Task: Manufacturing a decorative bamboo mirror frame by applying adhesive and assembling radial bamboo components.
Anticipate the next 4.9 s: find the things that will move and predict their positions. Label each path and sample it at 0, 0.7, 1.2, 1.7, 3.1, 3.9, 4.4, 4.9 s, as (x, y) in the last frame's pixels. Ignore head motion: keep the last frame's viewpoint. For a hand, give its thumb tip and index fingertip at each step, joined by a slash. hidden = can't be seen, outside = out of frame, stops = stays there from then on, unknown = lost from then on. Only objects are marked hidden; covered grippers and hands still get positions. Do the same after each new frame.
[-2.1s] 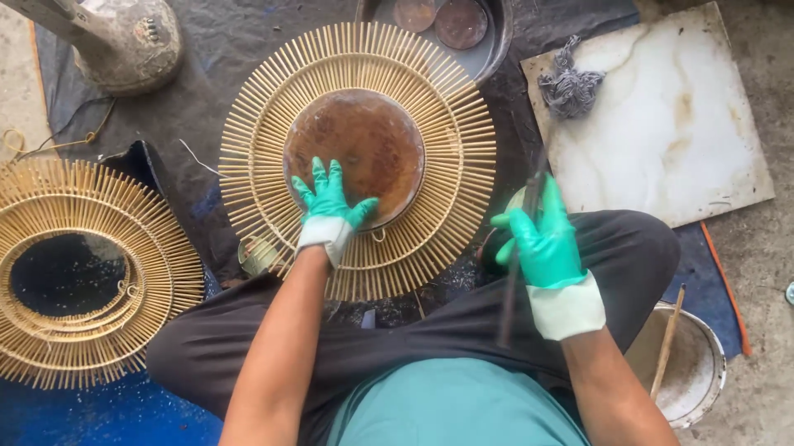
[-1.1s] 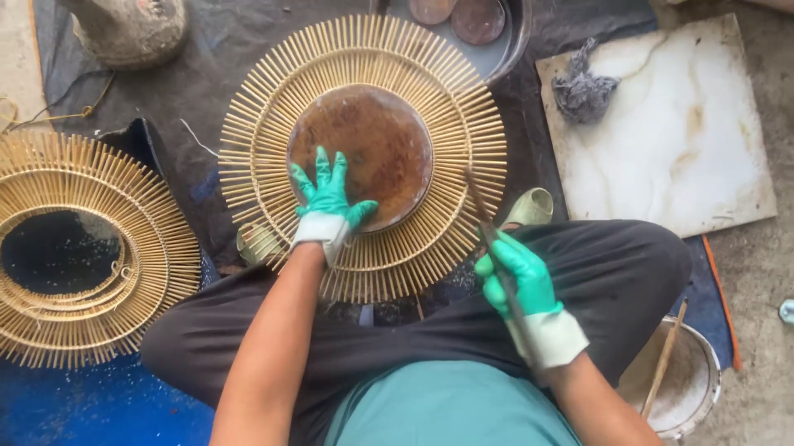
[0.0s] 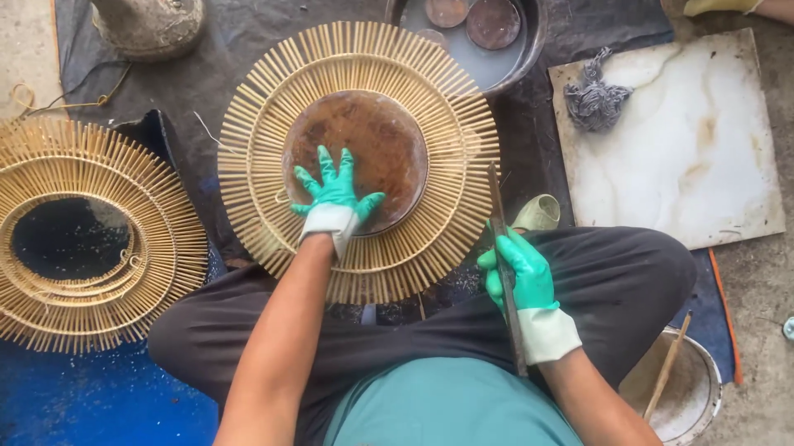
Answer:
round bamboo sunburst frame with brown center disc: (357, 161) (345, 152) (343, 153) (343, 147) (364, 135) (375, 147) (375, 144) (382, 160)
long flat metal file: (507, 270) (495, 274) (497, 275) (493, 276) (574, 272) (541, 258) (516, 296) (532, 293)
left hand: (380, 203)/(347, 150) (380, 199)/(343, 142) (377, 197)/(345, 140) (379, 196)/(347, 138) (386, 200)/(362, 143) (383, 209)/(359, 158) (377, 212)/(356, 163) (345, 205)/(317, 170)
right hand: (505, 241)/(489, 228) (488, 238)/(471, 245) (490, 241)/(472, 234) (488, 247)/(475, 229) (481, 248)/(475, 226) (535, 231)/(541, 207) (509, 260)/(483, 249) (532, 258)/(510, 242)

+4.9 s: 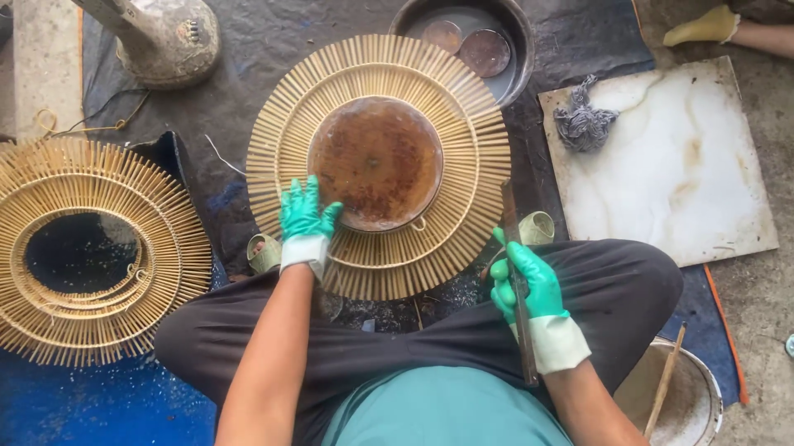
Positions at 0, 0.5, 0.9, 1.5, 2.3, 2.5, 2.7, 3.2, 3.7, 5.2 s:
round bamboo sunburst frame with brown center disc: (376, 165) (369, 166) (367, 165) (363, 171) (348, 173) (345, 172) (346, 173) (343, 165) (349, 150) (372, 148)
long flat metal file: (519, 282) (507, 260) (500, 253) (503, 261) (494, 259) (489, 263) (492, 268) (490, 267) (486, 261) (527, 264)
left hand: (342, 208)/(315, 175) (356, 212)/(302, 177) (352, 207)/(305, 174) (357, 213)/(317, 168) (353, 210)/(320, 159) (371, 206)/(325, 160) (367, 209)/(327, 159) (369, 203)/(332, 155) (378, 202)/(343, 150) (371, 218)/(344, 174)
right hand: (516, 247)/(496, 235) (499, 226)/(482, 219) (496, 228)/(481, 219) (493, 231)/(479, 219) (484, 228)/(470, 216) (480, 230)/(463, 222) (479, 235)/(463, 225) (479, 237)/(464, 225) (476, 234)/(465, 220) (470, 248)/(469, 231)

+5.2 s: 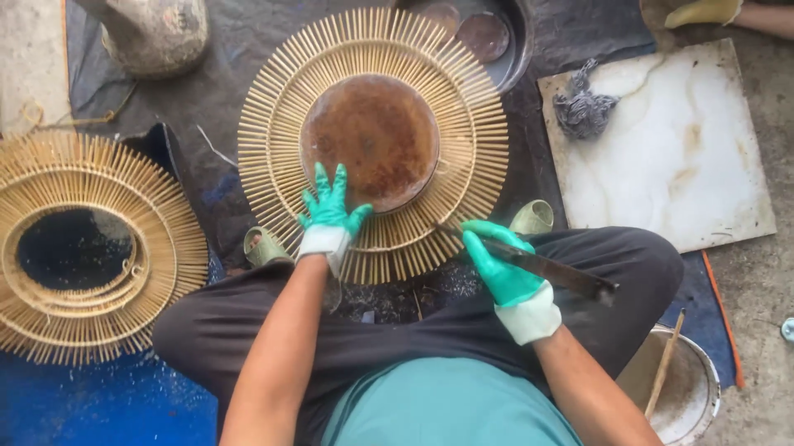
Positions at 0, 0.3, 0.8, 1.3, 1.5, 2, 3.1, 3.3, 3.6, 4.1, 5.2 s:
round bamboo sunburst frame with brown center disc: (371, 144) (371, 148) (374, 149) (372, 153) (373, 154) (371, 146) (370, 158) (369, 158) (372, 158) (370, 175) (385, 136)
long flat metal file: (527, 261) (544, 227) (488, 284) (504, 279) (506, 276) (503, 280) (494, 278) (494, 279) (496, 277) (523, 182) (477, 136)
left hand: (370, 215)/(342, 170) (368, 215)/(339, 168) (366, 214)/(341, 167) (357, 217)/(334, 172) (362, 217)/(330, 169) (372, 209)/(331, 170) (352, 224)/(329, 180) (359, 213)/(323, 178) (365, 213)/(319, 175) (284, 215)/(246, 224) (273, 171)/(291, 136)
right hand: (470, 245)/(469, 227) (512, 221)/(510, 203) (484, 246)/(464, 240) (502, 242)/(484, 245) (504, 241)/(485, 236) (504, 248)/(487, 235) (493, 244)/(474, 236) (491, 244)/(474, 233) (497, 244)/(480, 234) (504, 189)/(498, 176) (458, 120)/(456, 132)

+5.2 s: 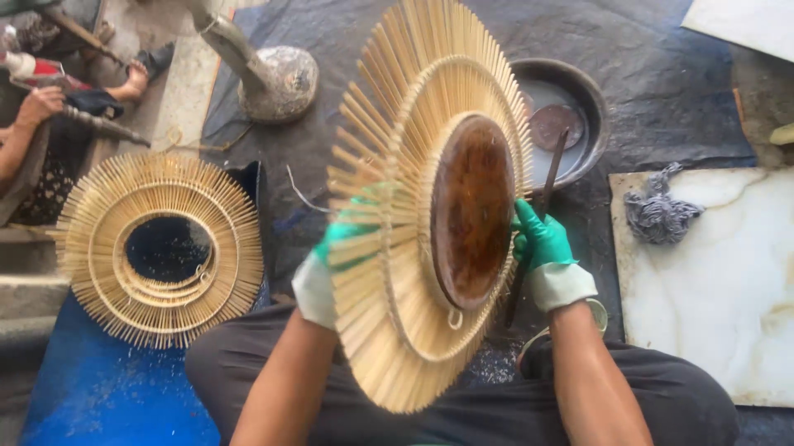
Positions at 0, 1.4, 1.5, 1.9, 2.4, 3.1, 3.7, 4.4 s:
round bamboo sunburst frame with brown center disc: (449, 208) (422, 226) (414, 226) (405, 226) (397, 218) (396, 206) (391, 197) (381, 194)
long flat metal file: (537, 223) (741, 305) (735, 284) (653, 245) (496, 258) (535, 274) (482, 240) (536, 286)
left hand: (347, 221)/(369, 194) (438, 221)/(417, 205) (433, 224)/(412, 208) (428, 245)/(394, 202) (417, 260)/(376, 218) (404, 263)/(377, 204) (405, 240)/(370, 189) (411, 218)/(354, 184)
right hand: (521, 205)/(518, 215) outside/(749, 264) outside/(731, 245) (659, 209)/(653, 197) (484, 252)/(491, 222) (510, 256)/(519, 229) (474, 238)/(474, 209) (527, 258)/(528, 238)

